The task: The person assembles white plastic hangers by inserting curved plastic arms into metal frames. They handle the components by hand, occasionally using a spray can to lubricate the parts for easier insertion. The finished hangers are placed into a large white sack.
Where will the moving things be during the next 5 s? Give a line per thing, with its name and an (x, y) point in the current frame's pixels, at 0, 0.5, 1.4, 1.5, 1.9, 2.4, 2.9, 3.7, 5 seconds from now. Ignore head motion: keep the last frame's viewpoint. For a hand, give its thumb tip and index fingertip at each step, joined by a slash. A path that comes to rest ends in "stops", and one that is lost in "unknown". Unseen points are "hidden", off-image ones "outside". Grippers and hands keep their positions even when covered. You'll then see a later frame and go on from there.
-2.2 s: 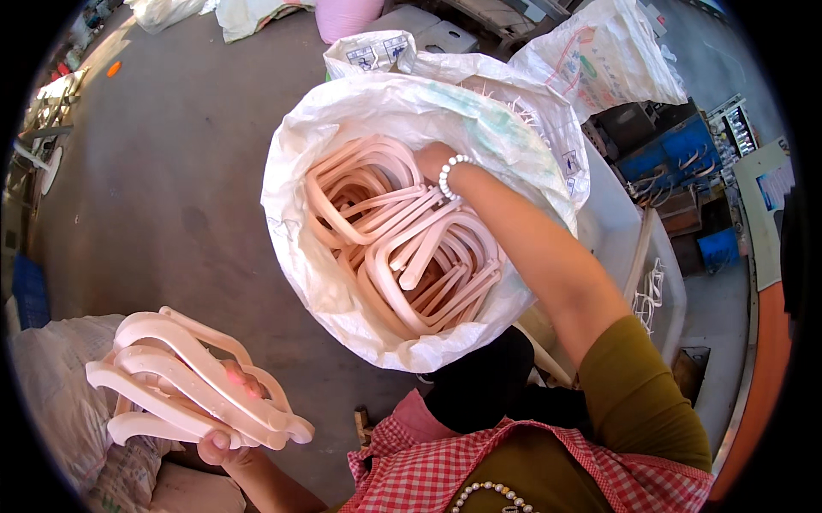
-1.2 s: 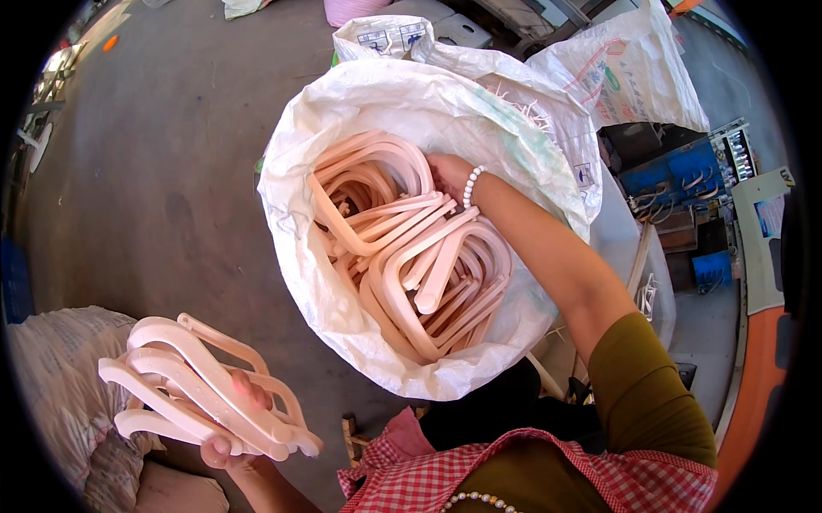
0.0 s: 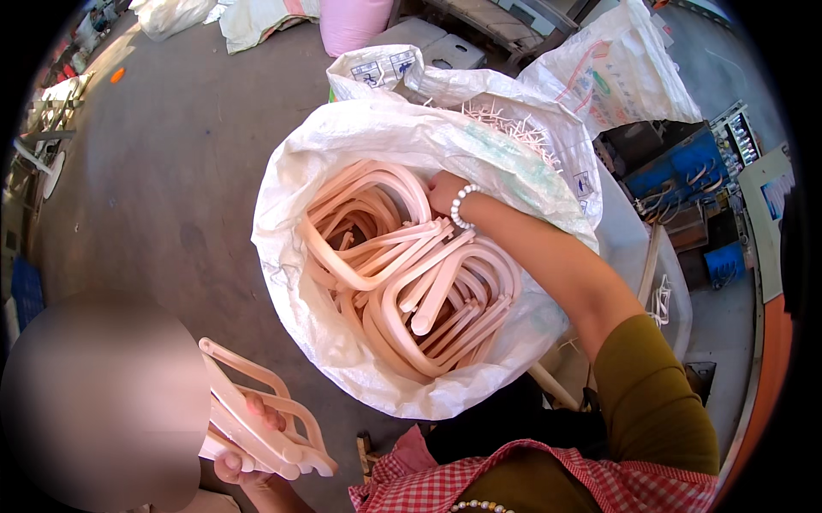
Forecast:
bundle of pale pink curved plastic handles: (242, 413) (230, 418) (405, 394) (437, 388) (477, 207) (413, 205) (423, 189) (436, 203) (375, 173)
single pale pink U-shaped plastic handle: hidden (444, 169) (700, 202) (723, 187) (674, 135) (616, 92) (628, 95) (412, 92) (480, 29)
white woven sack with faded green print: (411, 263) (411, 263) (411, 263) (411, 263) (443, 248) (455, 253) (467, 253) (431, 248) (413, 225)
left hand: (235, 458)/(219, 381) (232, 479)/(224, 396) outside/(520, 501) outside/(530, 495) (495, 387)/(524, 315) (444, 277)/(465, 220) (437, 284)/(445, 225) (440, 286)/(450, 250) (417, 273)/(418, 248)
right hand: (424, 196)/(430, 197) (446, 187)/(460, 168) (707, 178)/(701, 198) (717, 169)/(707, 182) (542, 171)/(542, 156) (580, 110)/(581, 106) (602, 111)/(594, 89) (419, 124)/(426, 111) (475, 75)/(468, 55)

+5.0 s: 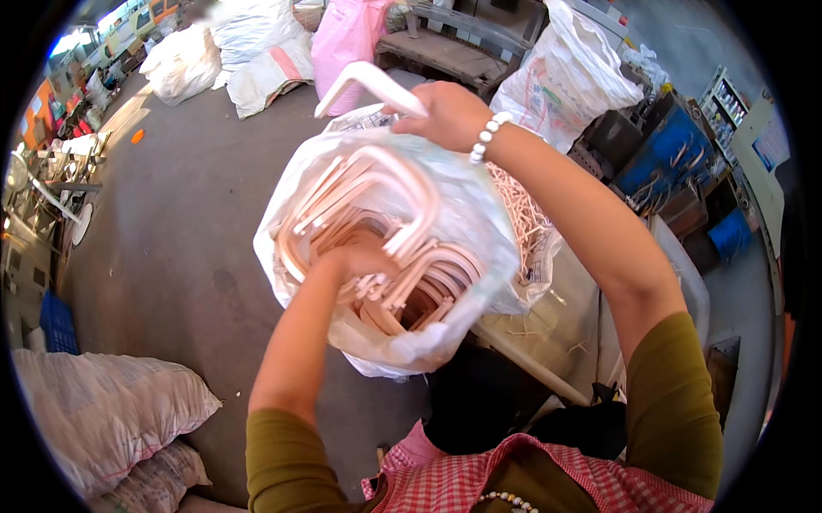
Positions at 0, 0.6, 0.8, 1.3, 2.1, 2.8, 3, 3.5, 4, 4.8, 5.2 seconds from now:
bundle of pale pink curved plastic handles: (360, 212) (368, 235) (358, 231) (348, 250) (362, 250) stops
single pale pink U-shaped plastic handle: (398, 96) (463, 142) (470, 131) (518, 135) (551, 184) (564, 213) (608, 243) (670, 351) (638, 369) (632, 373) (635, 362)
white woven sack with faded green print: (385, 244) (381, 254) (387, 246) (395, 250) (402, 263) stops
left hand: (396, 281)/(400, 266) (397, 215)/(380, 179) (415, 232)/(396, 180) (380, 212)/(350, 190) (279, 282)/(258, 272) (270, 304)/(241, 289) (410, 310)/(393, 269) (663, 311)/(662, 305) (635, 363)/(631, 354) (624, 338)/(612, 360) (618, 345)/(613, 352)
right hand: (399, 130)/(397, 116) (450, 169)/(461, 160) (453, 155)/(463, 148) (493, 170)/(495, 155) (520, 213)/(521, 180) (540, 233)/(540, 210) (578, 265)/(578, 241) (658, 352)/(653, 335) (634, 385)/(625, 380) (631, 375)/(621, 374) (629, 362)/(630, 347)

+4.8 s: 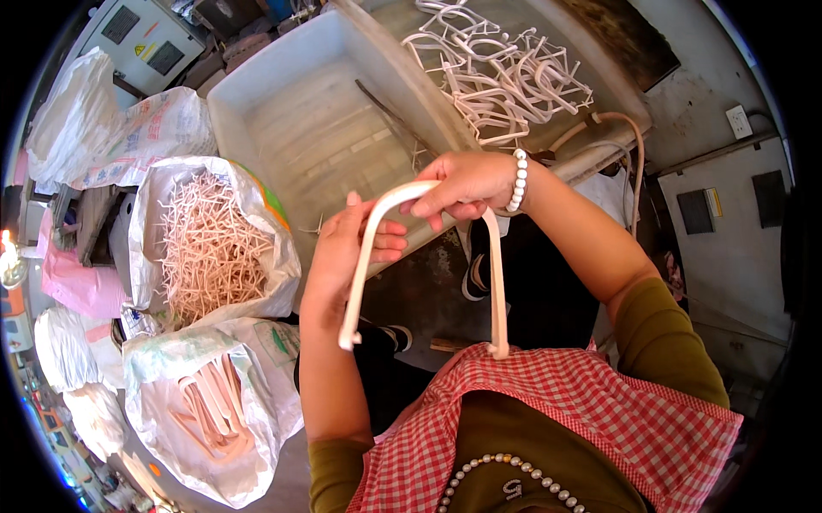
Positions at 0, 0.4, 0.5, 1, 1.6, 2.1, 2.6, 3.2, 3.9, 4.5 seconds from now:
single pale pink U-shaped plastic handle: (426, 190) (426, 164) (422, 168) (411, 170) (405, 175) (397, 196) (365, 166) (326, 162) (218, 217) (222, 220)
left hand: (355, 194)/(390, 210) (363, 207)/(380, 201) (365, 207)/(382, 200) (355, 211)/(375, 201) (356, 211)/(370, 206) (370, 219)/(376, 212) (281, 218)/(294, 204) (212, 252)/(254, 227) (245, 259)/(252, 251) (247, 256)/(248, 242)
right hand: (418, 211)/(414, 214) (407, 186)/(396, 161) (395, 186)/(389, 166) (400, 184)/(386, 174) (402, 185)/(376, 175) (399, 210)/(369, 203) (382, 174)/(355, 161) (358, 126)/(346, 112) (270, 143)/(270, 149) (268, 156)/(260, 168)

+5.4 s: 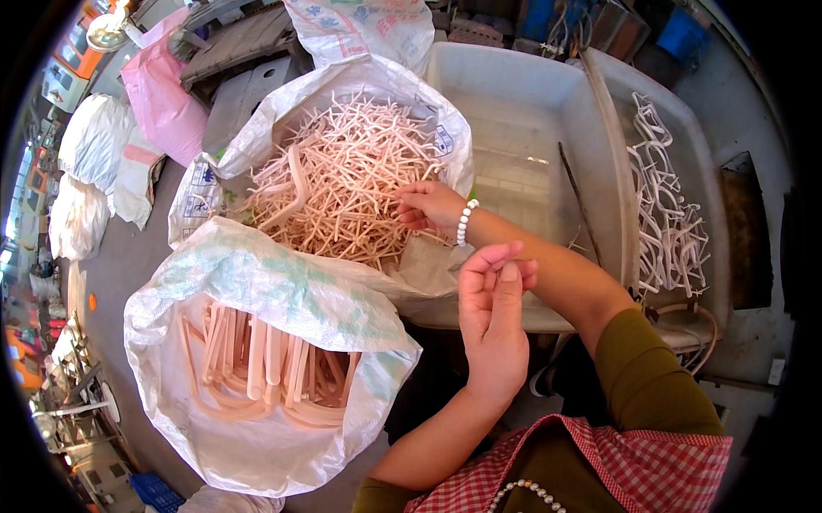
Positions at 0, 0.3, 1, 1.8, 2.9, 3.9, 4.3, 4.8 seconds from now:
pale pink moulded handles on a sprue: hidden hidden (639, 257) (650, 246) (570, 249) (662, 252) stops
pale pink moulded handles on a sprue: hidden hidden hidden hidden (619, 225) (591, 180) (511, 229) (515, 251)
pale pink moulded handles on a sprue: hidden hidden hidden hidden hidden (678, 224) (678, 224) (651, 219)
left hand: (508, 268)/(507, 246) (510, 263)/(517, 253) (578, 257)/(572, 249) (583, 270)/(579, 267) (586, 370)/(580, 351) (563, 347)/(562, 324) (564, 351)/(564, 328) (554, 349)/(555, 324)
right hand: (402, 195)/(396, 196) (472, 194)/(464, 194) (646, 274)/(647, 270) (644, 262)/(647, 254) (536, 262)/(533, 255) (622, 216)/(622, 212) (565, 277)/(566, 271) (617, 248)/(616, 245)

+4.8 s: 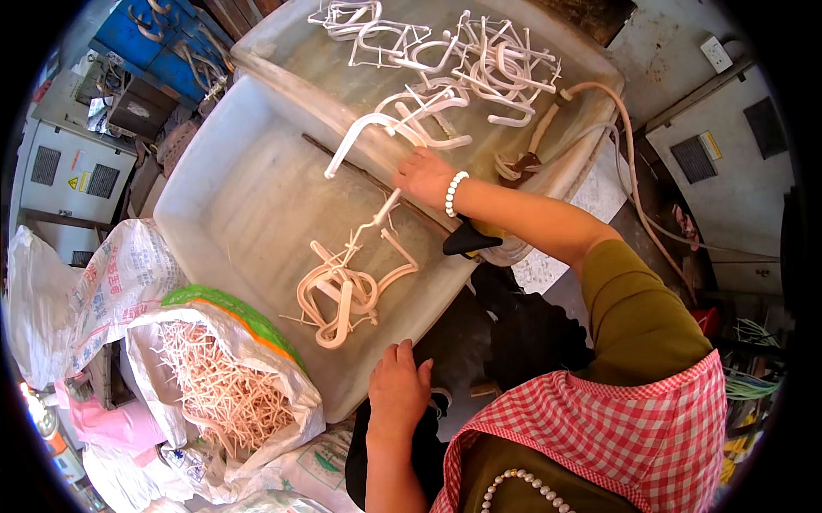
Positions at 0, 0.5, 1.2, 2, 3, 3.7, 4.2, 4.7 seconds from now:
long thin brown stick: (372, 180) (372, 180) (354, 179) (457, 67) (411, 39) outside (476, 270) (595, 127)
pale pink moulded handles on a sprue: (392, 135) (352, 242) (357, 295) (357, 295) (357, 295) (357, 295) hidden hidden
tangled bunch of pale pink moulded handles: (369, 31) (369, 31) (369, 31) (369, 31) (365, 6) outside (328, 301) (338, 282)
left hand: (428, 363)/(408, 343) (426, 364)/(408, 344) (423, 362)/(403, 344) (423, 354)/(403, 336) (425, 347)/(406, 331) (430, 346)/(409, 333) (432, 333)/(415, 324) (430, 345)/(411, 331)
right hand: (408, 186)/(405, 183) (366, 334)/(363, 328) (395, 230)/(395, 226) (505, 100)/(504, 97) (432, 79)/(433, 68) (578, 50)/(557, 17) (588, 251)/(562, 231) (664, 169)/(652, 144)

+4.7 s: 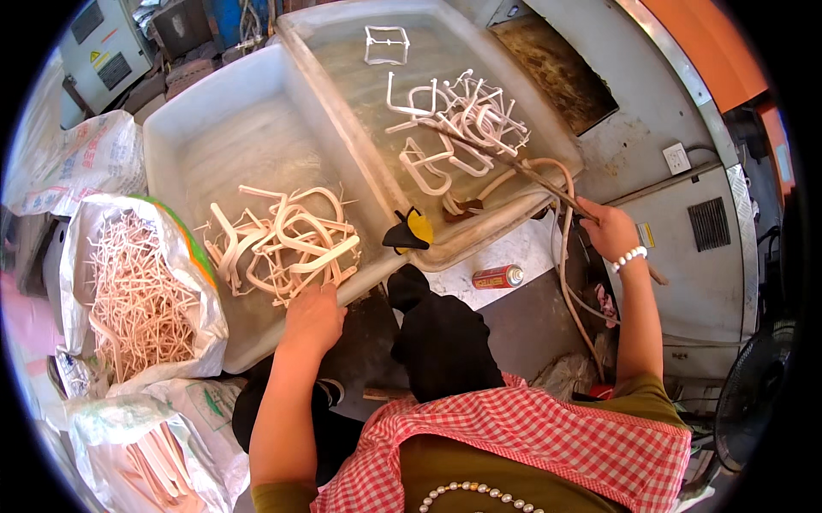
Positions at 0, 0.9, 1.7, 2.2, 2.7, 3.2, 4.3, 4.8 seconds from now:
long thin brown stick: (533, 177) (471, 180) (474, 209) (568, 193) (499, 190) (544, 176) (528, 161) (445, 105)
pale pink moulded handles on a sprue: (417, 105) (429, 91) (293, 161) (310, 174) stops
tangled cluster of pale pink moulded handles: (478, 118) (478, 118) (478, 118) (478, 118) (474, 122) (460, 123) (442, 130) (443, 127)
right hand: (584, 222)/(578, 202) (478, 210)/(482, 200) (575, 266)/(569, 234) (599, 239)/(596, 221) (528, 225)/(525, 215) (566, 223)/(565, 210) (553, 204)/(553, 192) (457, 126)/(456, 125)

